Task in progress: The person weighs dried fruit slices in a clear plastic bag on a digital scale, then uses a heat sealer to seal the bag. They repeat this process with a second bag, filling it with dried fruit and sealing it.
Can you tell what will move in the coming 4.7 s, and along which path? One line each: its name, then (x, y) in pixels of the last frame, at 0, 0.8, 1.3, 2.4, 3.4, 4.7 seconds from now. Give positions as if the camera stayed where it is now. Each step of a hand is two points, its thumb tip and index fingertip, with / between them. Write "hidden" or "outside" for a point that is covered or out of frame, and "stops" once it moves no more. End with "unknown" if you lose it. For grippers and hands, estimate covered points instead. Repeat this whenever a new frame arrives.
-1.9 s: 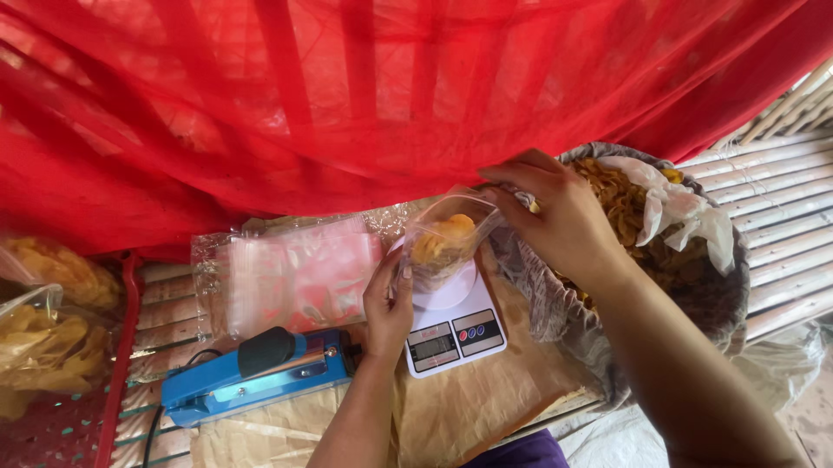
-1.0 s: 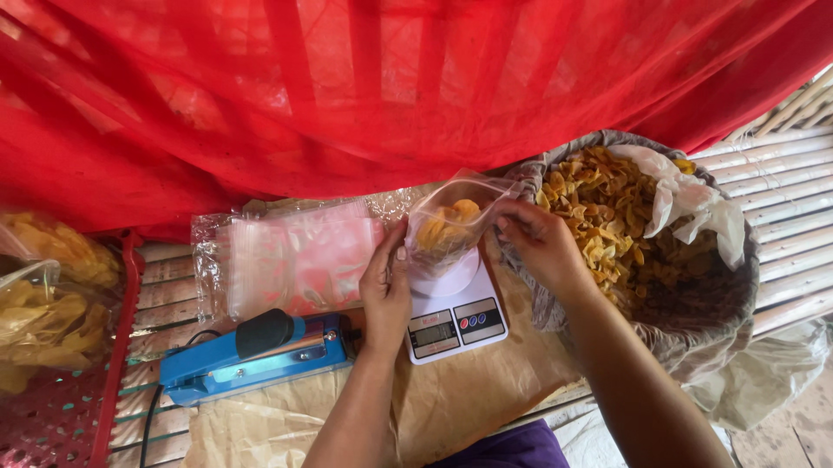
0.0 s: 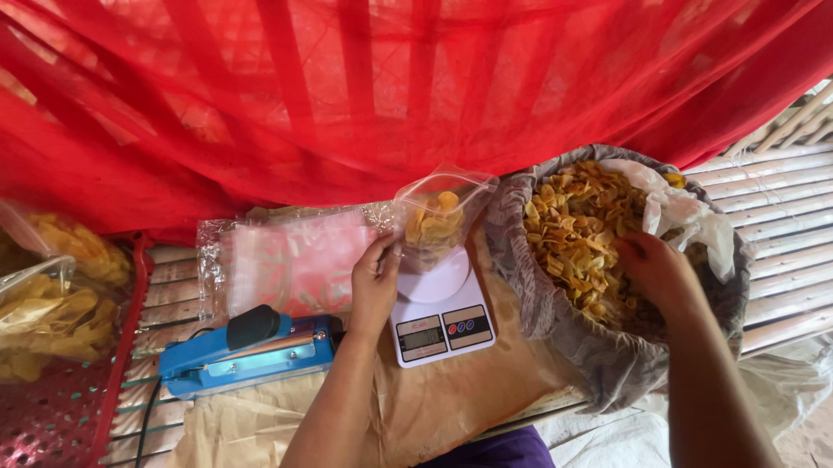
right hand: (616, 247)/(625, 238) (602, 273)/(617, 258) (605, 273)/(608, 253) (615, 192)/(613, 179) (668, 244)/(667, 241) (637, 212)/(625, 205)

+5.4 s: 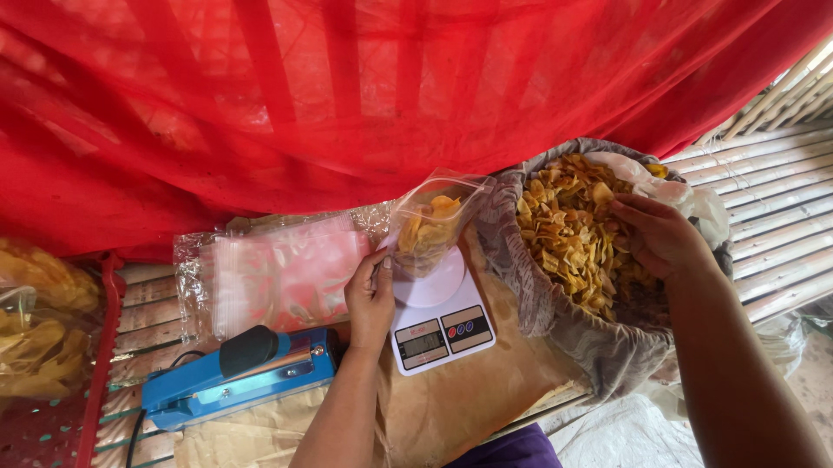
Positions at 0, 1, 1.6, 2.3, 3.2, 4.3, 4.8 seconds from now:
yellow dried fruit slice: (601, 194) (452, 179) hidden hidden hidden hidden hidden
right hand: (619, 202)/(608, 197) (461, 166)/(437, 144) (658, 266)/(667, 260) (620, 270)/(681, 237) (621, 264)/(645, 235) (569, 253)/(571, 231) (564, 225)/(558, 216)

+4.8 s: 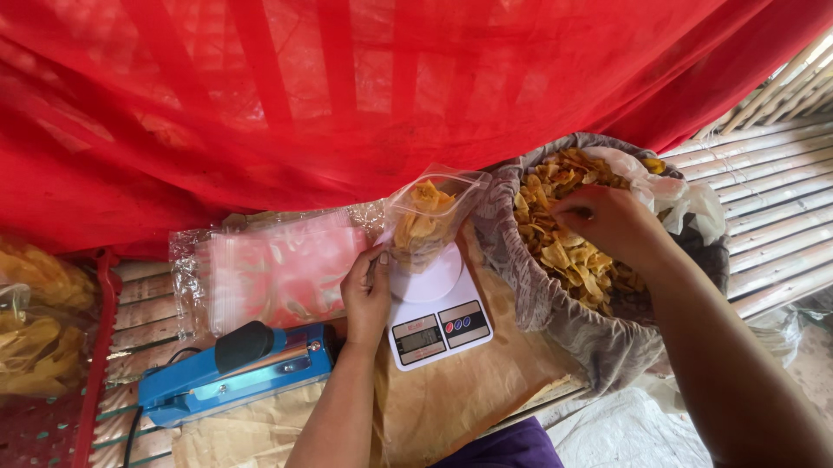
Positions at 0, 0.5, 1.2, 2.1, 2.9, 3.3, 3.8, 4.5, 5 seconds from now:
right hand: (562, 221)/(556, 212) (553, 221)/(561, 216) (581, 229)/(578, 217) (600, 153)/(594, 138) (489, 166)/(480, 156) (581, 162)/(578, 143) (597, 204)/(601, 194) (553, 181)/(553, 163) (617, 235)/(624, 241)

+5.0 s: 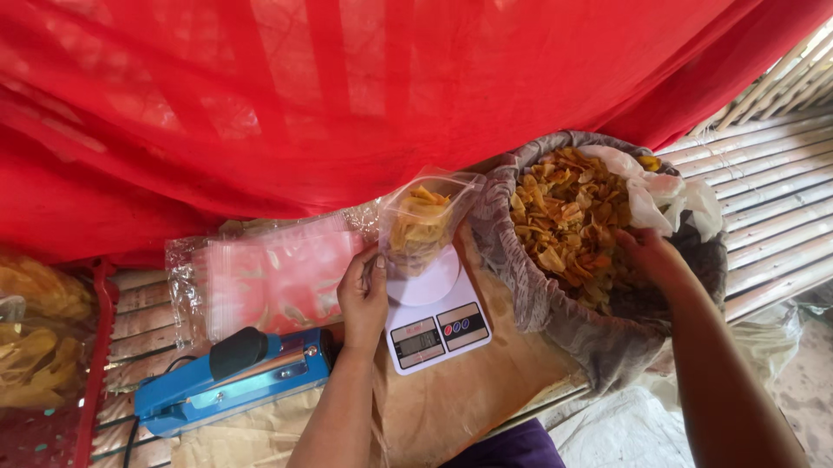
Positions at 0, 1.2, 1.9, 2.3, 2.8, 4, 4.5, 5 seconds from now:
yellow dried fruit slice: hidden hidden (582, 182) (422, 190) hidden hidden hidden hidden
right hand: (615, 234)/(623, 240) (585, 153)/(581, 147) (598, 189)/(595, 175) (446, 180)/(424, 163) (615, 239)/(614, 235) (445, 174)/(434, 158) (582, 280)/(589, 241) (592, 209)/(577, 208)

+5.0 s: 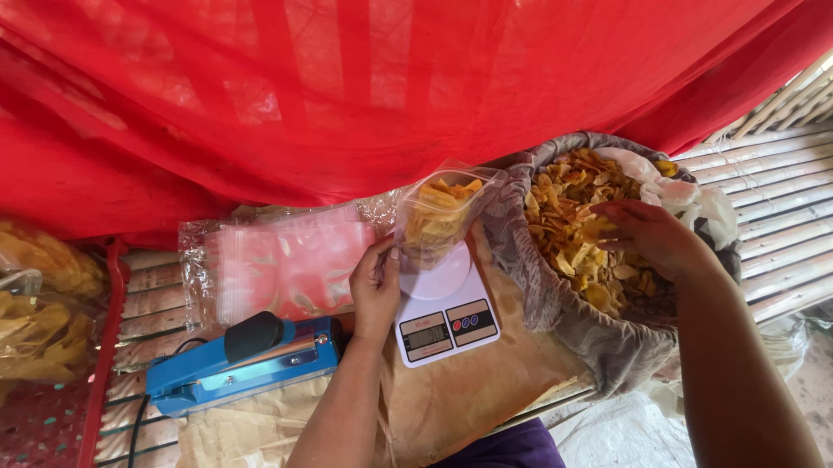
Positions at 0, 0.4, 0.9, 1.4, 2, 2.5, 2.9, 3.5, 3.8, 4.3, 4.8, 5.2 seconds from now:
yellow dried fruit slice: (596, 227) (575, 166) hidden hidden hidden hidden hidden hidden hidden hidden hidden hidden
yellow dried fruit slice: hidden hidden hidden hidden hidden hidden hidden hidden hidden (593, 231) (460, 171) (464, 191)
left hand: (396, 253)/(396, 241) (399, 252)/(397, 240) (396, 252)/(394, 239) (389, 246)/(373, 214) (406, 241)/(408, 222) (401, 217)/(406, 201) (403, 242)/(404, 227) (402, 248)/(401, 228) (402, 259)/(396, 237) (397, 257)/(392, 238) (391, 255)/(389, 234) (382, 253)/(384, 235)
right hand: (613, 210)/(597, 209) (572, 171)/(571, 155) (496, 168)/(497, 160) (505, 200)/(499, 180) (488, 214)/(480, 204) (488, 206)/(485, 194) (481, 234)/(474, 224) (501, 234)/(495, 225) (605, 234)/(610, 221) (592, 241)/(596, 220) (480, 163)/(477, 148) (604, 227)/(616, 211)

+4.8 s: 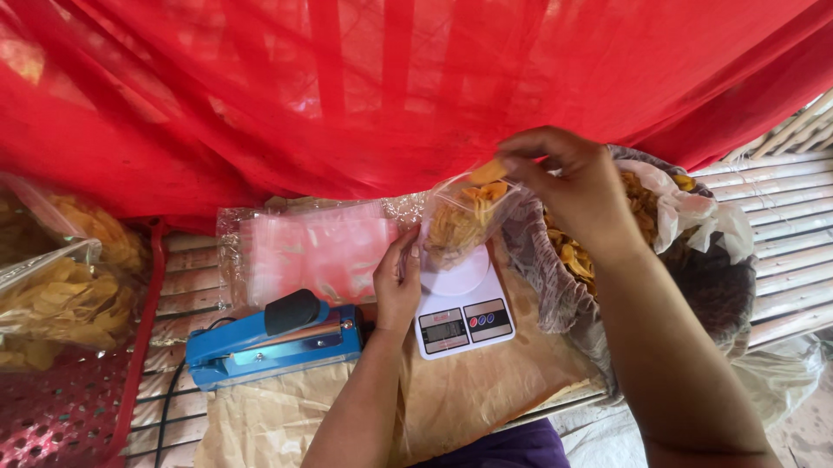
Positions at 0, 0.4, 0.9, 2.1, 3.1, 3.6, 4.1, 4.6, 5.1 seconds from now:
yellow dried fruit slice: (487, 172) (488, 191) hidden hidden hidden hidden hidden hidden hidden
yellow dried fruit slice: hidden hidden hidden hidden hidden hidden (651, 248) (653, 230) (654, 226)
left hand: (416, 249)/(414, 230) (407, 248)/(409, 230) (411, 247)/(412, 231) (412, 247)/(415, 231) (414, 251)/(413, 234) (411, 267)/(410, 247) stops
right hand: (510, 162)/(508, 147) (620, 231)/(632, 218) (606, 285)/(609, 263) (614, 234)/(611, 218) (631, 265)/(631, 250) (631, 268)/(640, 259) (655, 254)/(651, 237) (660, 236)/(668, 226) (659, 232)/(670, 214)

